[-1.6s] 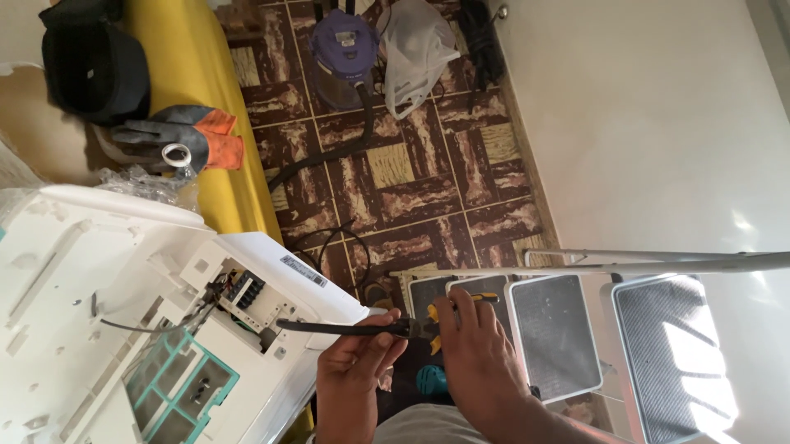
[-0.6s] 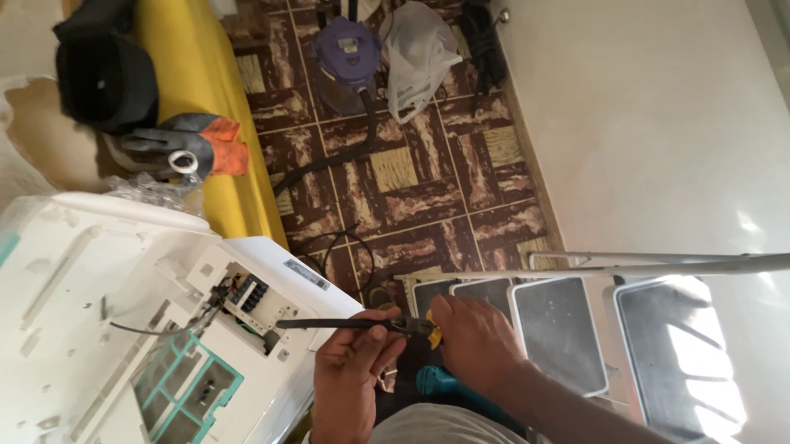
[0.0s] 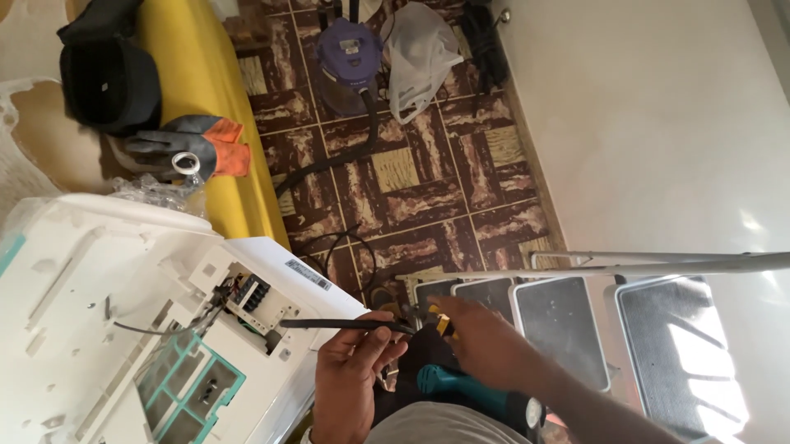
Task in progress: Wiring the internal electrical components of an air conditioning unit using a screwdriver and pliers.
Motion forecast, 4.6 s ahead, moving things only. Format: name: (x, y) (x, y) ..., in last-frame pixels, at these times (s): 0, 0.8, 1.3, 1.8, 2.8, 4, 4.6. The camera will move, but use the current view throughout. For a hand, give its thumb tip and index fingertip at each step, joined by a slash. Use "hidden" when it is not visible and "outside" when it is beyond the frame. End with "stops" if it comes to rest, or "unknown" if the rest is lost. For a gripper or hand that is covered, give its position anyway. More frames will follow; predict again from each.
yellow-handled pliers: (442, 324) (425, 326) (416, 327) (411, 318) (415, 320) stops
black electrical cable: (346, 324) (337, 335) (334, 323) (335, 316) (335, 305) (334, 315) (333, 318)
left hand: (384, 326)/(391, 318) (382, 335)/(386, 320) (373, 327)/(383, 315) (367, 318)/(376, 306) (368, 311)/(379, 302) (353, 315)/(367, 308) (356, 318)/(371, 309)
right hand: (448, 338)/(426, 296) (447, 331)/(427, 290) (434, 314)/(427, 305) (432, 315)/(415, 306) (419, 333)/(426, 322) (438, 323)/(423, 269) (440, 324)/(422, 271)

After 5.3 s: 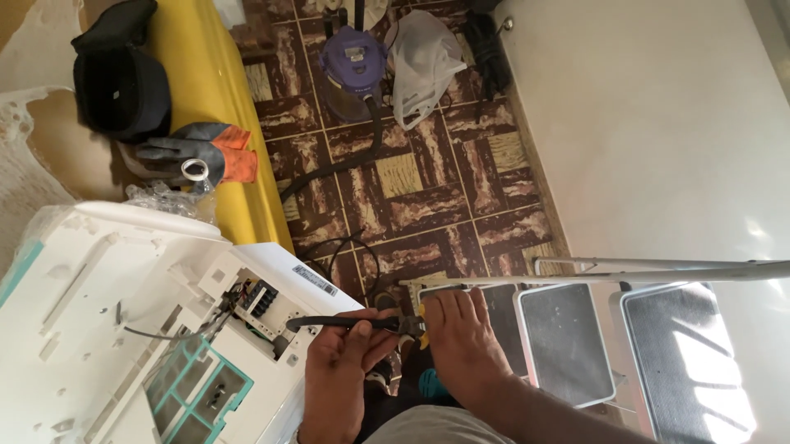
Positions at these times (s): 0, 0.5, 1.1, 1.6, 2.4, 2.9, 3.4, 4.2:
yellow-handled pliers: (422, 326) (420, 326) (416, 328) (422, 331) (433, 342) (426, 362) (409, 355) (344, 353)
black electrical cable: (343, 322) (343, 323) (340, 321) (344, 318) (356, 323) (348, 349) (332, 359) (278, 381)
left hand: (365, 321)/(381, 314) (366, 324)/(379, 318) (361, 320)/(375, 314) (367, 320)/(380, 315) (376, 329)/(389, 330) (360, 349)/(376, 349) (354, 359)/(359, 358) (291, 416)/(271, 374)
right hand: (442, 327)/(427, 309) (443, 328)/(423, 289) (432, 320)/(424, 304) (446, 333)/(434, 328) (421, 372)/(429, 360) (427, 388)/(419, 397) (377, 381)/(381, 382) (304, 380)/(309, 362)

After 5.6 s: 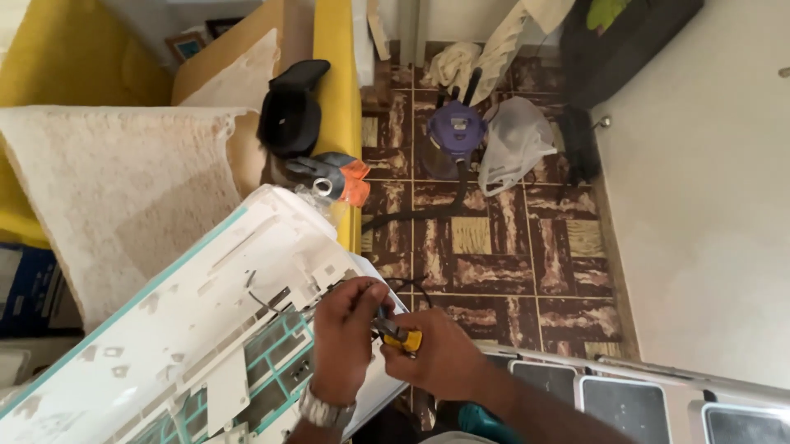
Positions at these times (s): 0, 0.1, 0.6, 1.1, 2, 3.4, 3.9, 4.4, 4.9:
yellow-handled pliers: (404, 339) (404, 339) (399, 350) (402, 355) (424, 311) (459, 336) (443, 335) (443, 335) (444, 342)
black electrical cable: (380, 321) (383, 321) (373, 314) (370, 312) (398, 375) (402, 344) (405, 341) stops
left hand: (380, 289)/(390, 303) (381, 284)/(391, 299) (366, 256)/(375, 261) (356, 242)/(366, 251) (398, 301)/(409, 298) (402, 355)/(394, 364) (407, 352)/(399, 362) (410, 354)/(403, 363) (415, 358)/(405, 359)
right hand: (385, 351)/(406, 345) (383, 350)/(404, 359) (376, 361)/(395, 373) (381, 369)/(401, 381) (394, 329)/(400, 333) (462, 349)/(446, 323) (466, 342)/(445, 295) (474, 347)/(441, 292) (450, 357)/(442, 337)

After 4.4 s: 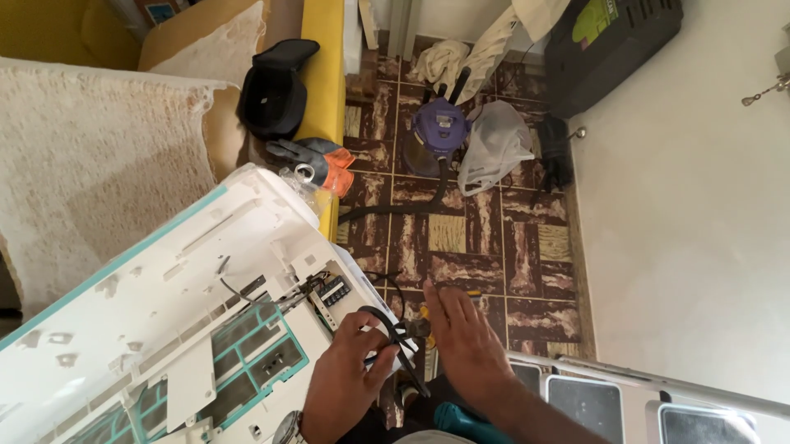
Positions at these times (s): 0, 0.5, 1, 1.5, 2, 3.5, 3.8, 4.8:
yellow-handled pliers: (428, 328) (428, 334) (437, 344) (451, 332) (460, 335) (462, 334) (450, 346) (448, 322)
black electrical cable: (390, 331) (396, 330) (409, 336) (407, 332) (426, 307) (419, 305) (424, 307) (430, 302)
left hand: (397, 346)/(387, 355) (401, 351)/(390, 351) (415, 354)/(407, 311) (409, 335)/(398, 297) (419, 305)/(396, 313) (408, 322)/(424, 326) (414, 318)/(429, 330) (427, 308)/(441, 320)
right hand: (457, 341)/(429, 284) (434, 350)/(427, 329) (422, 366)/(430, 367) (448, 345)/(445, 310) (434, 322)/(426, 326) (442, 314)/(444, 341) (442, 351)/(449, 317) (431, 323)/(442, 297)

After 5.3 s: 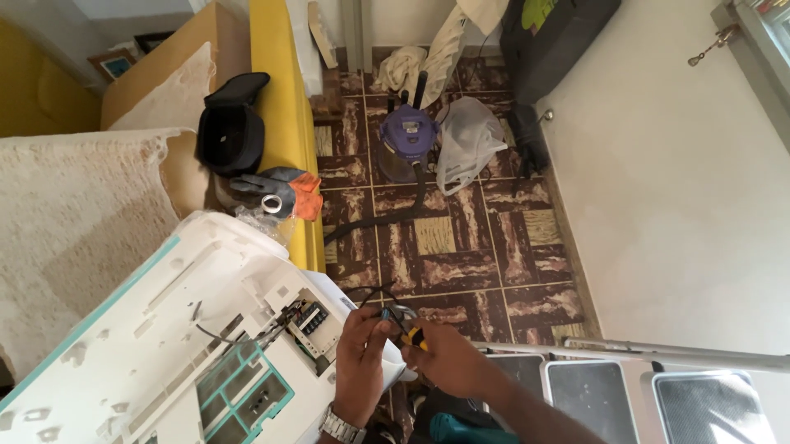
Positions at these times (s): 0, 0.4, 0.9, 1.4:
yellow-handled pliers: (415, 335) (409, 333) (417, 323) (452, 309)
black electrical cable: (388, 314) (381, 311) (386, 311) (346, 359)
left hand: (383, 319)/(398, 329) (386, 319)/(392, 331) (386, 319)/(394, 324) (365, 352)/(354, 364)
right hand: (401, 344)/(400, 332) (396, 347)/(404, 314) (403, 329)/(415, 303) (436, 311)/(438, 304)

